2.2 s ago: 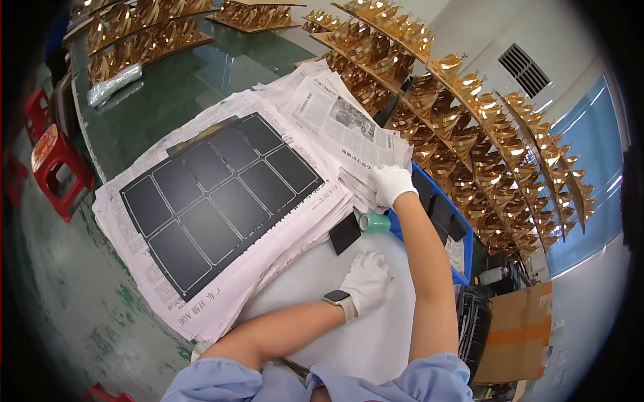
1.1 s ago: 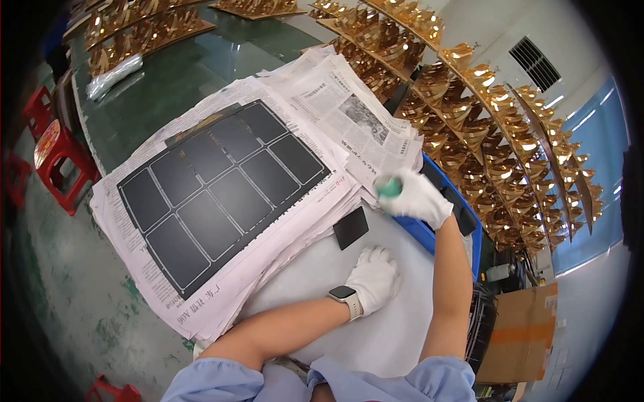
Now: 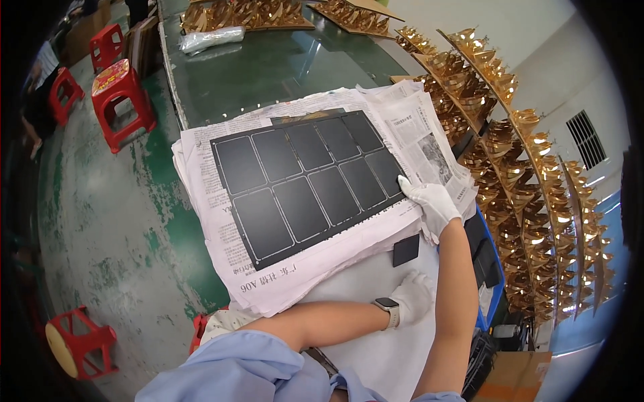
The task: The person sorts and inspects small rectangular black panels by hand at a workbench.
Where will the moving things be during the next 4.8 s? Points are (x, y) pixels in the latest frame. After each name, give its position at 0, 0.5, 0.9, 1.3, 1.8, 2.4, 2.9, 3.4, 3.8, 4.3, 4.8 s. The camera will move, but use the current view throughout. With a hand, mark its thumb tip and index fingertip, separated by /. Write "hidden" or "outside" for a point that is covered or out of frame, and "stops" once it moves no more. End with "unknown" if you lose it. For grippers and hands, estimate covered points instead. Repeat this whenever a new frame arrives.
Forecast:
green tape roll: (440, 208) (440, 208) (440, 208) (440, 208) (440, 208) (446, 234) (450, 259) (436, 216) stops
black die-cut panel sheet frame: (308, 181) (345, 199) (356, 202) (426, 210) (454, 342) (418, 348) (418, 348) (418, 348) (418, 348) (404, 367) (408, 371)
newspaper sheet with color photo: (307, 199) (334, 213) (349, 217) (338, 232) (375, 215) (481, 201) (456, 170) (434, 173) (422, 171) stops
left hand: (423, 298)/(422, 290) (425, 299)/(423, 289) (425, 308)/(426, 298) (424, 320)/(428, 305) (347, 262)/(363, 238) (453, 198)/(468, 194) (412, 153)/(411, 151) (404, 140)/(400, 138) (443, 242)/(455, 229) (405, 345)/(414, 310) (396, 338)/(395, 335)
right hand: (395, 174)/(404, 194) (431, 208)/(439, 203) (384, 228)/(374, 204) (464, 241)/(467, 216) (452, 370)/(465, 352) (446, 207)/(455, 197) (469, 253)/(466, 246) (445, 209)/(451, 205) (500, 270)/(494, 258) outside/(397, 400) (409, 399)/(403, 395)

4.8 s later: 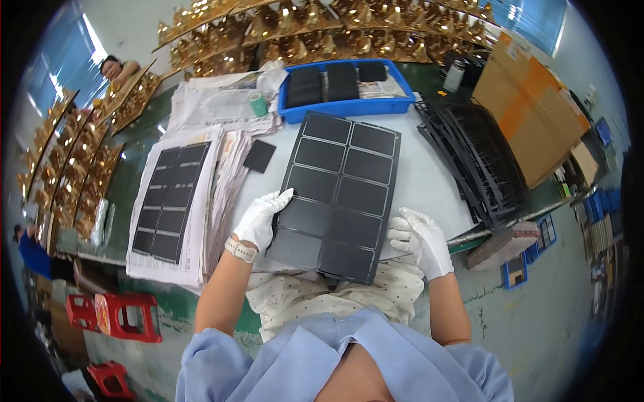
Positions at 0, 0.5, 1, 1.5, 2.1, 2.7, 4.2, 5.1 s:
black die-cut panel sheet frame: (337, 194) (329, 206) (326, 210) (323, 202) (321, 205) (322, 211) (432, 188) (422, 182)
left hand: (284, 190)/(291, 188) (262, 202)/(281, 201) (255, 207)/(284, 209) (252, 207)/(280, 205) (252, 207)/(279, 203) (254, 209)/(281, 207) (263, 217)/(275, 221) (260, 219)/(273, 224)
right hand: (402, 208)/(395, 211) (376, 193)/(365, 194) (390, 187)/(362, 196) (385, 200)/(371, 192) (378, 196)/(372, 189) (368, 204)/(366, 196) (391, 196)/(369, 194) (378, 205)/(344, 200)

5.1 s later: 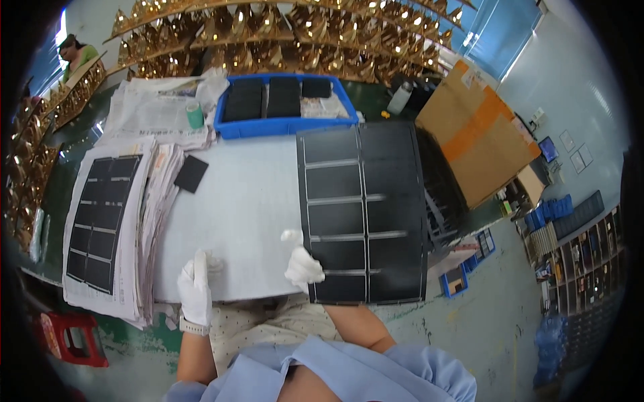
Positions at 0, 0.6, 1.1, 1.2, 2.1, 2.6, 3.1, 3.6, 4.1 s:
black die-cut panel sheet frame: (363, 214) (359, 224) (233, 235) (230, 232) (241, 231) (243, 220) (231, 202) (221, 213) (213, 193)
left hand: (191, 248)/(205, 253) (191, 249)/(204, 251) (173, 254)/(188, 230) (194, 263)/(184, 239) (193, 253)/(196, 236) (190, 242)/(194, 227) (187, 235)/(188, 221) (153, 184)/(150, 163) (108, 127)/(119, 84)
right hand: (316, 237)/(279, 232) (315, 227)/(282, 220) (288, 210)/(294, 225) (282, 217)/(286, 231) (288, 223)/(292, 245) (294, 211)/(294, 224) (287, 222)/(307, 243) (279, 176)/(284, 157) (306, 109)/(311, 101)

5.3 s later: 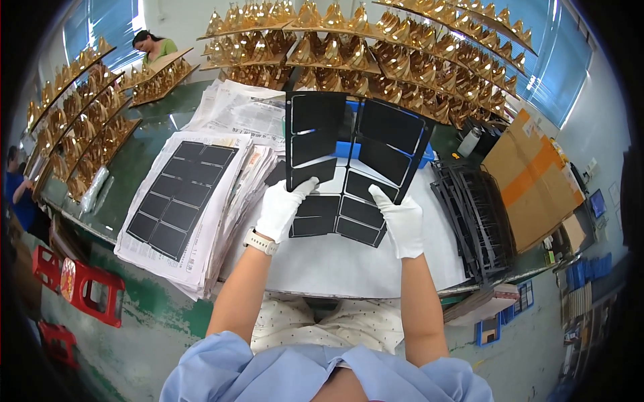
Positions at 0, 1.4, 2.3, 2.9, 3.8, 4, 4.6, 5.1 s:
black die-cut panel sheet frame: (349, 169) (340, 167) (350, 174) (358, 187) (340, 215) (330, 201) (327, 202) (313, 208)
left hand: (311, 176)/(310, 176) (315, 215)/(311, 212) (321, 228)/(317, 222) (329, 235)/(326, 225) (328, 166)/(330, 177) (310, 168)/(306, 180) (306, 168)/(298, 184) (294, 176)/(288, 190)
right hand: (367, 185)/(372, 180) (353, 203)/(372, 220) (375, 209)/(382, 220) (380, 231)/(391, 227) (334, 208)/(334, 198) (356, 210)/(356, 196) (344, 166)/(345, 158) (335, 179)/(337, 172)

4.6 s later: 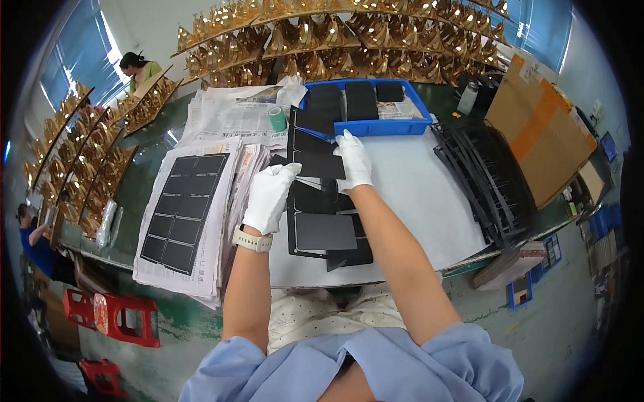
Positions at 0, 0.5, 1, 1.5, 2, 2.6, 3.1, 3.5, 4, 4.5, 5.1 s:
black die-cut panel sheet frame: (322, 188) (310, 196) (325, 196) (324, 195) (270, 184) (422, 200) (423, 196) (426, 197) (425, 196) (427, 197) (428, 202)
left hand: (289, 159)/(285, 177) (279, 169)/(276, 184) (296, 174)/(293, 194) (297, 174)/(295, 184) (223, 165)/(235, 161) (394, 185)/(380, 203) (429, 215)/(406, 179) (422, 195)/(392, 158) (421, 193)/(391, 158) (419, 195)/(390, 160) (421, 236)/(403, 192)
right hand: (335, 147)/(336, 138) (330, 162)/(332, 153) (332, 160)/(334, 150) (331, 163)/(334, 150) (334, 128)/(339, 125) (450, 173)/(455, 179) (439, 175)/(449, 179) (446, 174)/(452, 180) (446, 177)/(449, 185) (429, 162)/(433, 177) (448, 175)/(453, 184)

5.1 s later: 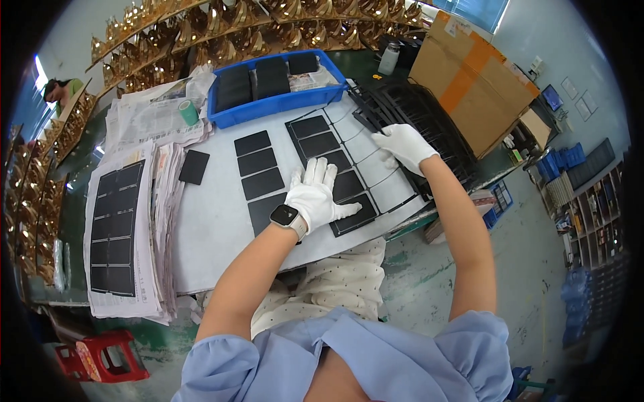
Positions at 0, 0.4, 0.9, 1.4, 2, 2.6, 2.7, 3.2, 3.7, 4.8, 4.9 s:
black die-cut panel sheet frame: (352, 166) (332, 173) (299, 166) (285, 168) (313, 157) (288, 153) (278, 153) (304, 158) (259, 144) (407, 130) (407, 130)
left hand: (350, 202)/(324, 159) (294, 108)/(308, 140) (272, 124)/(278, 144) (265, 134)/(269, 157) (295, 146)/(299, 157) (269, 122)/(273, 147) (254, 121)/(260, 146) (275, 104)/(286, 128) (185, 93)/(188, 124) (265, 235)/(269, 212) (264, 236)/(268, 214)
right hand: (369, 133)/(376, 142) (305, 121)/(318, 141) (337, 139)/(337, 128) (295, 111)/(299, 111) (299, 117)/(300, 116) (303, 115)/(304, 110) unknown

